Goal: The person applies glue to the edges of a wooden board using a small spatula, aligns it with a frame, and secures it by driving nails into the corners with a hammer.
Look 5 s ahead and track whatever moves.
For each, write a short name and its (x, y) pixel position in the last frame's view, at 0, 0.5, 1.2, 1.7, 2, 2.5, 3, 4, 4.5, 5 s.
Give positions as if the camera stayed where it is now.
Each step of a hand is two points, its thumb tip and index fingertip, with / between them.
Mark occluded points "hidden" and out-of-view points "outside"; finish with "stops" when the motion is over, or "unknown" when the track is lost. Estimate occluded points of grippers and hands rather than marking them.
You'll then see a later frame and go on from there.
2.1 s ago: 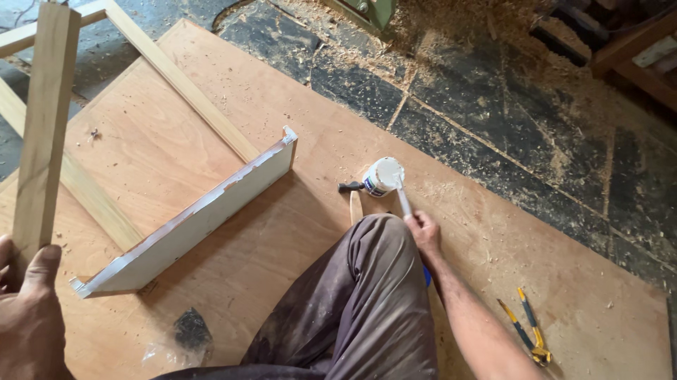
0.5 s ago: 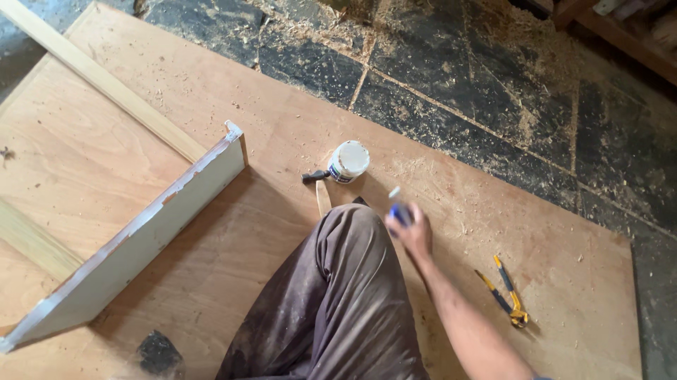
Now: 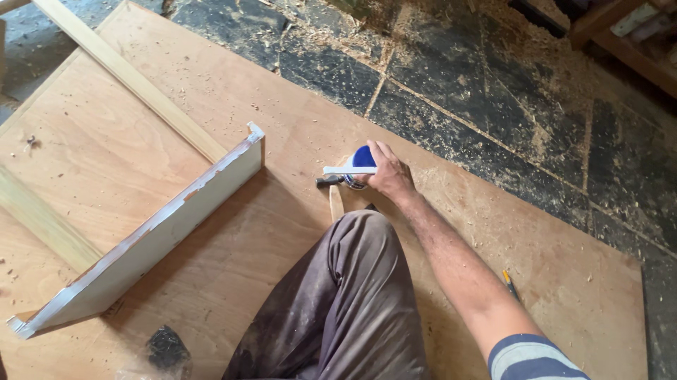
light wooden strip: hidden outside (83, 227) (86, 209) (122, 208) (119, 204) (105, 219) (107, 223) (112, 219) (109, 216)
flat white glue spatula: (351, 170) (369, 144) (362, 154) (356, 163) stops
round blue lid: (364, 160) (365, 162) (356, 159) (350, 157) stops
right hand: (354, 178)/(372, 140) (361, 163)/(384, 137) (279, 105)/(268, 74) (274, 112)/(273, 98) (282, 124)/(285, 108) (277, 122)/(276, 108) (250, 124)/(245, 112) (243, 131)/(237, 119) (246, 128)/(242, 116) (237, 129)/(234, 122)

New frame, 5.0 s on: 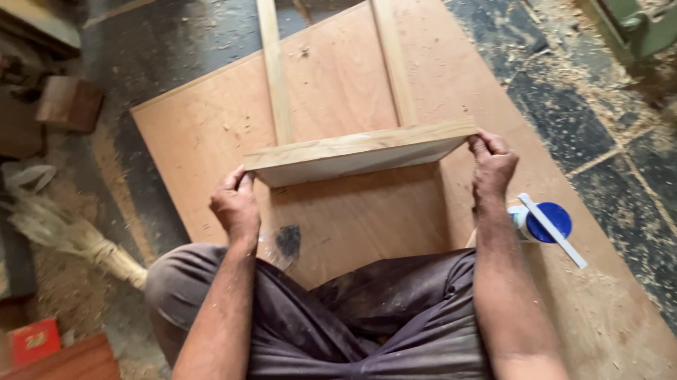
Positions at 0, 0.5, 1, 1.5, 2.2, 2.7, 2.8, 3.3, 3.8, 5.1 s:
light wooden strip: (360, 144) (369, 150) (369, 150) (369, 150) (369, 150) (369, 150) (369, 150) (369, 150) (369, 150) (353, 160)
wooden-handled hammer: (472, 239) (472, 239) (472, 239) (472, 239) (505, 249) (534, 305) (533, 325) (541, 328) (504, 322) (506, 325)
clear plastic bag of nails: (285, 244) (285, 244) (327, 233) (357, 222) (342, 230) (356, 234) stops
left hand: (247, 171)/(243, 165) (265, 221)/(264, 210) (319, 220)/(316, 209) (344, 225)/(341, 213) (313, 221)/(312, 219) (355, 218)/(357, 208) (363, 220)/(365, 211) (391, 244)/(391, 249) (469, 156)/(470, 149) (466, 145)/(466, 144)
right hand: (472, 136)/(473, 129) (503, 140)/(509, 137) (549, 284)/(542, 283) (507, 277)/(505, 268) (519, 298)/(513, 291) (524, 327)/(528, 317) (522, 335)/(531, 331) (523, 371)/(539, 329) (487, 352)/(509, 312) (489, 353)/(509, 313)

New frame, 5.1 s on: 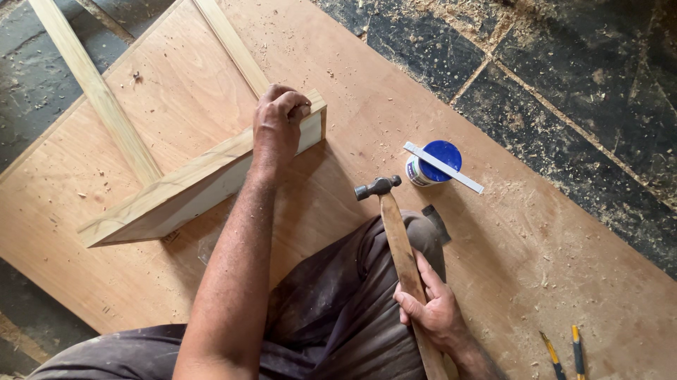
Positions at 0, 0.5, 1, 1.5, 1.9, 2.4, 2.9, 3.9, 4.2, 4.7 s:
wooden-handled hammer: (404, 264) (400, 224) (360, 149) (363, 140) (363, 136) (363, 156) (353, 249) (326, 250) stops
left hand: (307, 107)/(306, 105) (304, 109)/(306, 105) (302, 107)/(307, 103) (305, 106)/(307, 105) (304, 106)/(308, 107) (305, 110)/(309, 109) (303, 129)/(284, 105) (296, 123)/(282, 109) stops
right hand: (397, 296)/(409, 249) (395, 252)/(411, 207) (369, 181)/(374, 137) (369, 176)/(377, 130) (365, 174)/(373, 129) (374, 185)/(383, 142) (337, 256)/(354, 210) (330, 119)/(340, 92) stops

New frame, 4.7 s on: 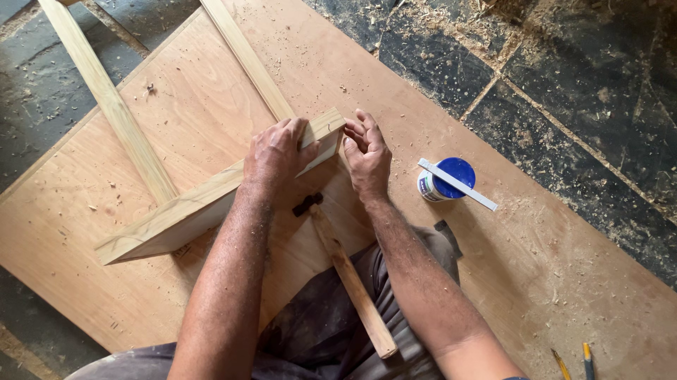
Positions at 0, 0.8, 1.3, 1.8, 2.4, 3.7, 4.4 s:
wooden-handled hammer: (346, 271) (346, 271) (346, 271) (346, 271) (346, 271) (384, 158) (389, 154)
right hand: (348, 137)/(360, 110) (348, 137)/(363, 109) (350, 145)/(367, 106) (349, 141)/(361, 107) (342, 129)/(345, 120) (389, 187)/(394, 142) (392, 182)/(398, 140)

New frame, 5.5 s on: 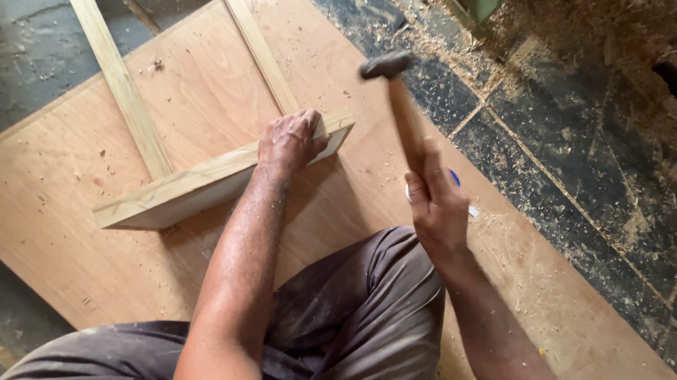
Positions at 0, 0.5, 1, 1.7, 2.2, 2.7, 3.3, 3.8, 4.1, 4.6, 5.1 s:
wooden-handled hammer: (415, 148) (395, 159) (398, 149) (392, 149) (418, 261) (402, 260) (416, 257) (413, 260) (409, 258) (414, 264) (415, 265)
clear plastic bag of nails: hidden hidden hidden hidden hidden hidden hidden (241, 244) (234, 242) (213, 267) outside
left hand: (327, 138)/(314, 124) (326, 138)/(315, 123) (325, 135)/(314, 120) (322, 139)/(311, 123) (340, 136)/(326, 126) (349, 144)/(343, 129) (318, 201)/(304, 199) (226, 248)/(223, 241) (213, 242)/(212, 238) (266, 266)/(267, 257) outside
right hand: (406, 178)/(422, 143) (399, 176)/(405, 143) (400, 173)/(407, 138) (396, 178)/(400, 145) (413, 257)/(421, 224) (402, 258)/(409, 230) (416, 260)/(421, 226) (410, 257)/(416, 222) (406, 255)/(411, 220) (409, 259)/(417, 225) (409, 260)/(417, 226)

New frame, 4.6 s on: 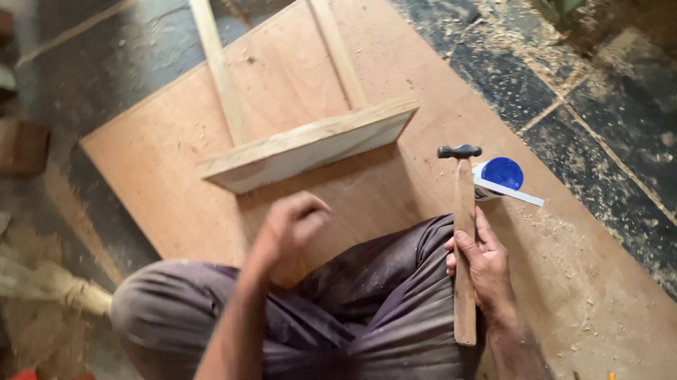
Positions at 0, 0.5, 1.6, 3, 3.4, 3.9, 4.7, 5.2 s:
light wooden strip: (307, 135) (307, 135) (307, 135) (307, 135) (307, 135) (286, 134) (281, 134) (279, 131)
wooden-handled hammer: (464, 241) (465, 242) (458, 240) (383, 157) (394, 180) (388, 195) (386, 156) (377, 159)
clear plastic bag of nails: (280, 214) (215, 215) stops
small metal nail: (329, 212) hidden (336, 122) (333, 115) hidden hidden hidden hidden
left hand: (322, 221)/(324, 214) (413, 309)/(419, 303) (337, 125)/(334, 123) (328, 118)/(330, 114) (327, 122)/(327, 114) (326, 136)/(310, 126) (326, 133)/(311, 123) (324, 129)/(310, 121)
right hand: (459, 233)/(470, 204) (458, 234)/(470, 206) (446, 234)/(463, 201) (390, 178)/(392, 141) (385, 181)/(392, 148) (385, 190)/(382, 167) (382, 183)/(392, 139) (381, 180)/(388, 137)

